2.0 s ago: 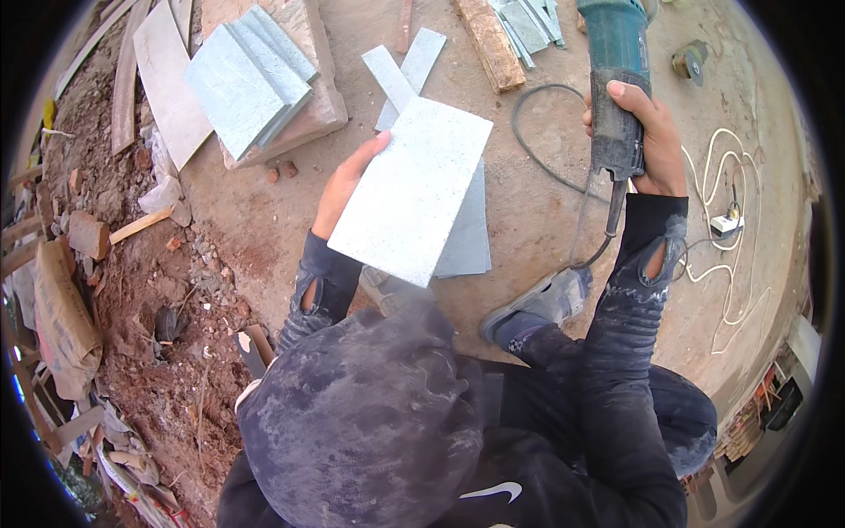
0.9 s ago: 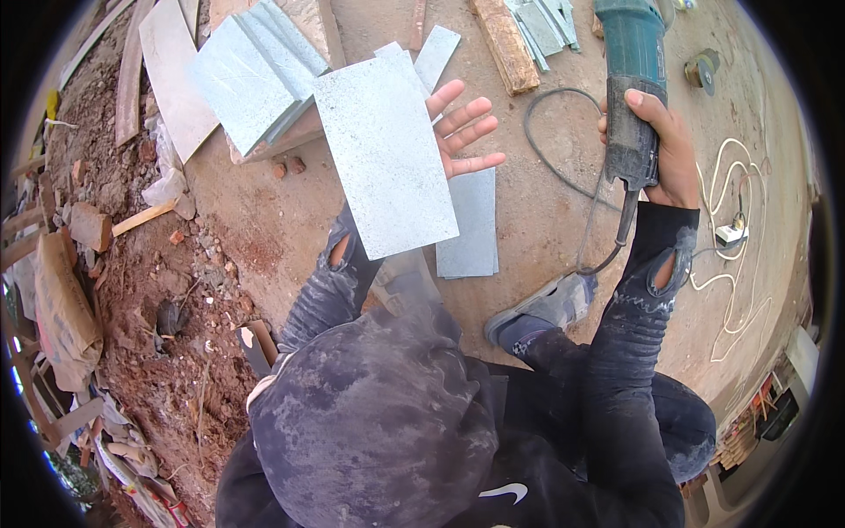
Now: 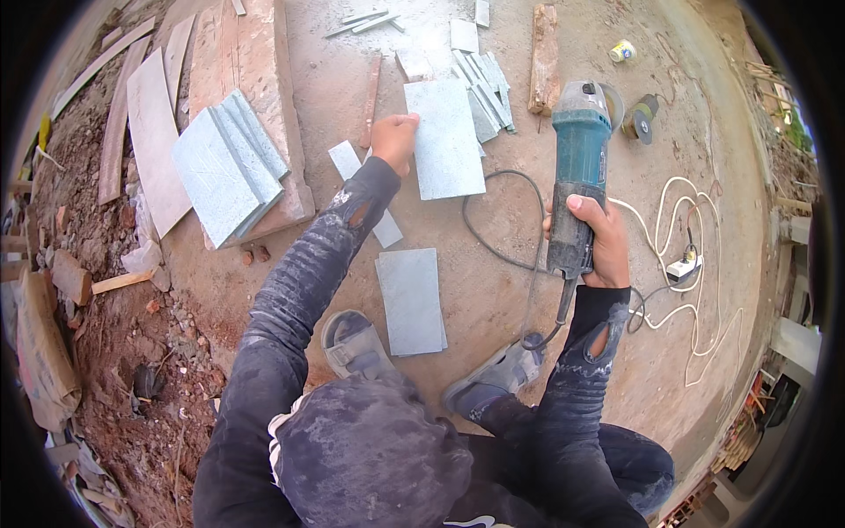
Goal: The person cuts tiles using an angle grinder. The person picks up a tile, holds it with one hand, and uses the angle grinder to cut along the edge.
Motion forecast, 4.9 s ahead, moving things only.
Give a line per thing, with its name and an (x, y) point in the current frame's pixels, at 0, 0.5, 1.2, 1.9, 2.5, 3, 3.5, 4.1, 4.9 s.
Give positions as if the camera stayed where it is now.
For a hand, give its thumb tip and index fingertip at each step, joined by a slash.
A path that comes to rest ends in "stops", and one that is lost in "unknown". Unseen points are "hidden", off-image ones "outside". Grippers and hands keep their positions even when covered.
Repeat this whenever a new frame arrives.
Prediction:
teal angle grinder: (580, 169) (580, 175) (462, 178) (425, 192) (414, 145) (436, 185) (431, 143) (437, 154) (490, 185)
pale blue rectangular tile: (445, 139) (438, 130) (436, 108) (444, 124) (446, 121) (442, 122) (449, 121) (445, 121) (441, 119)
left hand: (415, 116)/(419, 124) (410, 114)/(410, 118) (428, 178)/(426, 174) (412, 181)/(417, 173) (411, 184)/(416, 176) (415, 184)/(420, 175) (417, 180)/(420, 171) (417, 179)/(418, 169) (428, 180)/(413, 152)
right hand: (571, 198)/(562, 198) (572, 209)/(564, 205) (448, 226)/(457, 206) (425, 243)/(445, 225) (412, 194)/(439, 177) (434, 239)/(455, 220) (429, 193)/(454, 175) (428, 206)/(453, 192) (512, 228)/(509, 198)

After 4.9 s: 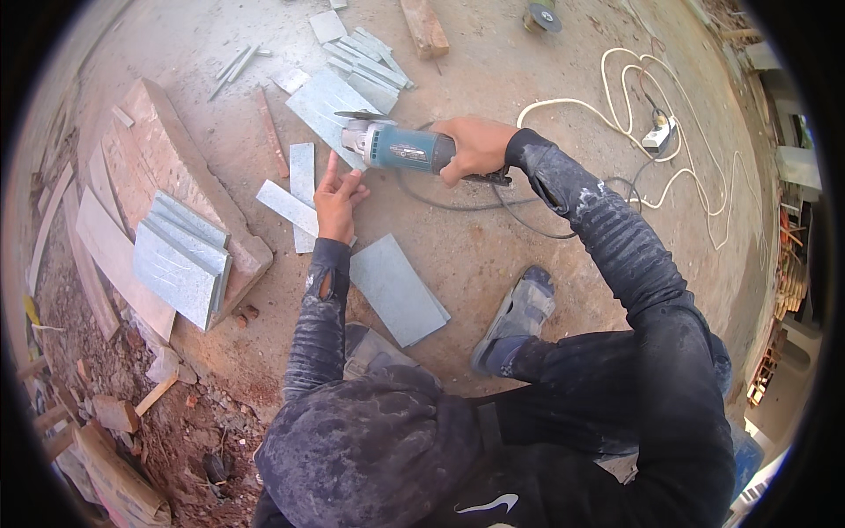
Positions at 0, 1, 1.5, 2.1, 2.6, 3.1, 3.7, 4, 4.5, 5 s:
teal angle grinder: (409, 149) (455, 81) (407, 108) (415, 113) (423, 134) (432, 119) (430, 117) (429, 116) (434, 113) (436, 112)
pale blue rectangular tile: (337, 114) (223, 209) (169, 274) stops
pale blue rectangular tile: (397, 289) (397, 289) (397, 289) (397, 289) (380, 285) (344, 278) (326, 256) (320, 255) (359, 224) (345, 217)
left hand: (357, 173)/(335, 155) (240, 262)/(242, 248) (184, 316)/(183, 308) (368, 306)/(330, 292) (417, 286)/(350, 269) (307, 278)/(319, 225) (266, 263)/(311, 205) (261, 261)/(309, 201) (333, 233)/(325, 211) (317, 230)/(306, 208)
right hand: (448, 179)/(436, 151) (462, 128)/(466, 118) (419, 159)/(420, 140) (413, 153)/(415, 143) (409, 159)/(416, 152) (423, 151)/(428, 143) (426, 150)/(434, 146) (428, 143)/(433, 148) (432, 142)/(441, 142) (435, 141)/(443, 141)

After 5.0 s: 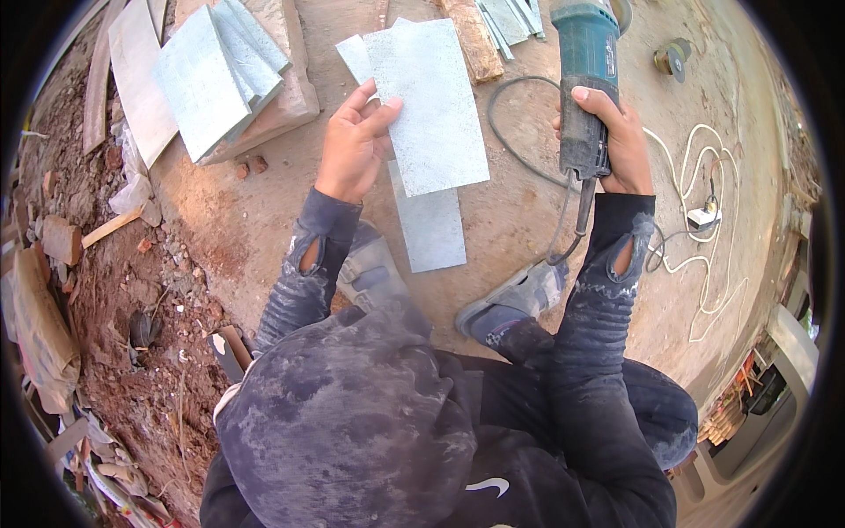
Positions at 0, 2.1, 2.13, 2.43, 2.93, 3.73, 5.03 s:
teal angle grinder: (589, 70) (588, 59) (587, 59) (583, 55) (583, 58) (598, 68) (557, 69)
pale blue rectangular tile: (428, 108) (424, 114) (422, 115) (353, 134) (394, 120) (445, 105) (464, 24)
left hand: (397, 103)/(388, 80) (380, 102)/(405, 95) (379, 100)/(405, 94) (346, 104)/(402, 81) unknown
right hand: (578, 91)/(573, 97) (579, 90)/(575, 94) (579, 90)/(576, 95) (576, 85)/(573, 90) (576, 85)/(571, 92) (589, 91)/(583, 94) (545, 103)/(543, 96)

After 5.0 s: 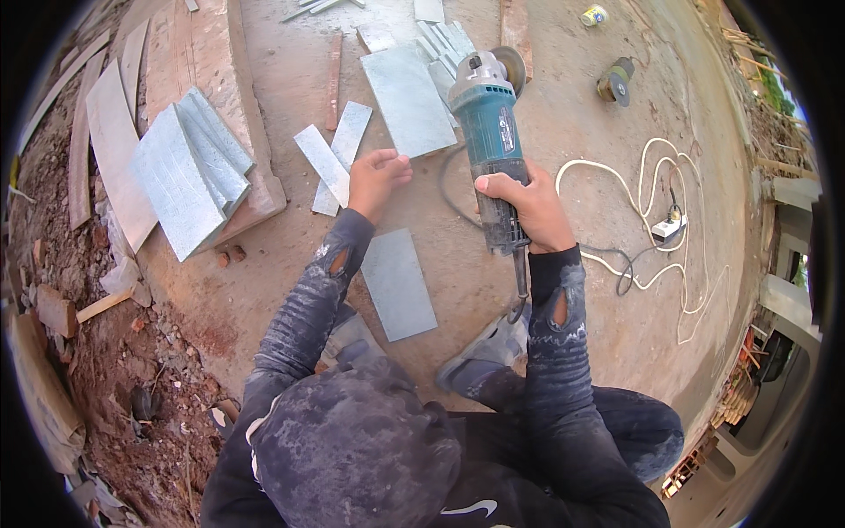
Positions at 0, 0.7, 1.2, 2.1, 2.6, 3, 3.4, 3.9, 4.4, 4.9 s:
teal angle grinder: (492, 141) (418, 169) (403, 175) (407, 157) (395, 127) (420, 150) (412, 144) (437, 147) (446, 141) (462, 125)
left hand: (404, 156)/(402, 155) (398, 162)/(400, 155) (383, 164)/(389, 157) (389, 164)/(392, 153) (389, 164)/(390, 153) (393, 161)/(391, 153) (389, 161)/(388, 151) (394, 161)/(388, 151) (396, 160)/(379, 136) (398, 147)/(393, 138)
right hand: (483, 179)/(484, 168) (415, 221)/(430, 194) (404, 231)/(422, 207) (417, 211)/(430, 187) (388, 175)/(414, 161) (422, 202)/(437, 181) (403, 194)/(420, 178) (441, 199)/(451, 175) (482, 182)/(477, 155) (468, 179)/(469, 160)

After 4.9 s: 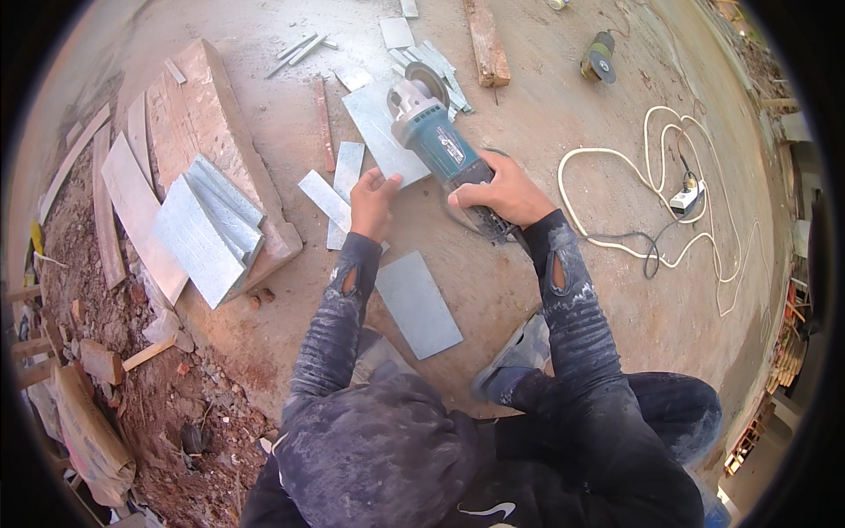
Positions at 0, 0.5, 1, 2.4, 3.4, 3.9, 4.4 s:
teal angle grinder: (441, 145) (510, 125) (466, 137) (475, 154) (477, 149) (474, 152) (473, 142)
pale blue rectangular tile: (388, 131) (214, 219) (194, 245) stops
pale blue rectangular tile: (419, 305) (419, 305) (419, 305) (414, 297) (360, 271) (359, 268) (373, 266)
left hand: (397, 175)/(391, 167) (230, 267)/(227, 252) (207, 288)/(204, 279) (433, 309)/(398, 254) (308, 247)/(362, 203) (311, 246)/(354, 204) (355, 240)/(387, 229)
right hand: (456, 196)/(458, 176) (510, 166)/(514, 163) (469, 180)/(474, 172) (464, 181)/(469, 173) (469, 178)/(475, 176) stops

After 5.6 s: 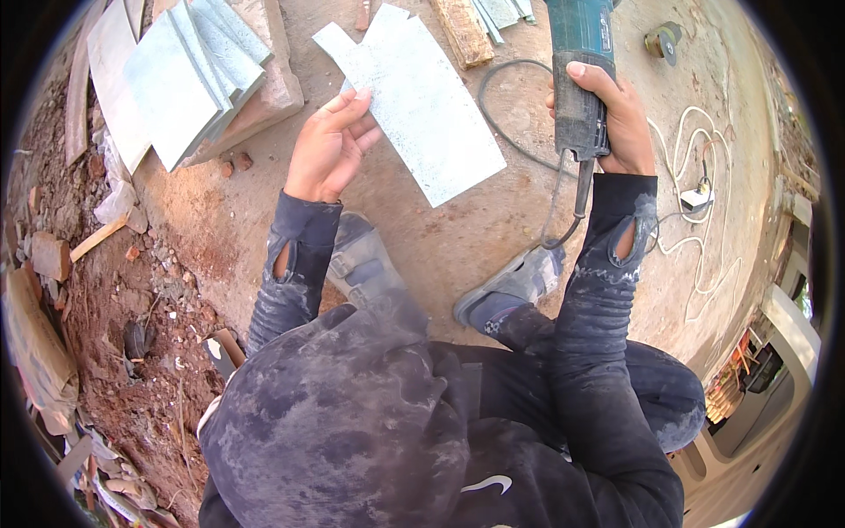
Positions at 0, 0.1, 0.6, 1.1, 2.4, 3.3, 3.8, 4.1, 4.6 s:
teal angle grinder: (582, 46) (582, 47) (581, 42) (580, 44) (583, 43) (590, 53) (556, 49) (491, 51) (438, 65)
pale blue rectangular tile: (428, 112) (431, 111) (427, 105) (427, 103) (393, 182) (442, 18) (446, 16) (438, 2) (443, 11)
left hand: (360, 92)/(373, 84) (360, 94)/(374, 84) (359, 93)/(372, 82) (363, 92)/(383, 78) (348, 133)/(380, 137) outside/(414, 1) (431, 35)/(426, 40) (440, 67)/(438, 67) (417, 70)/(423, 66)
right hand: (573, 67)/(563, 73) (572, 68)/(564, 72) (574, 69)/(566, 73) (573, 71)/(567, 74) (574, 68)/(567, 73) (586, 87)/(575, 90) (549, 84)/(544, 81) (478, 97)/(486, 85) (428, 120)/(448, 103)

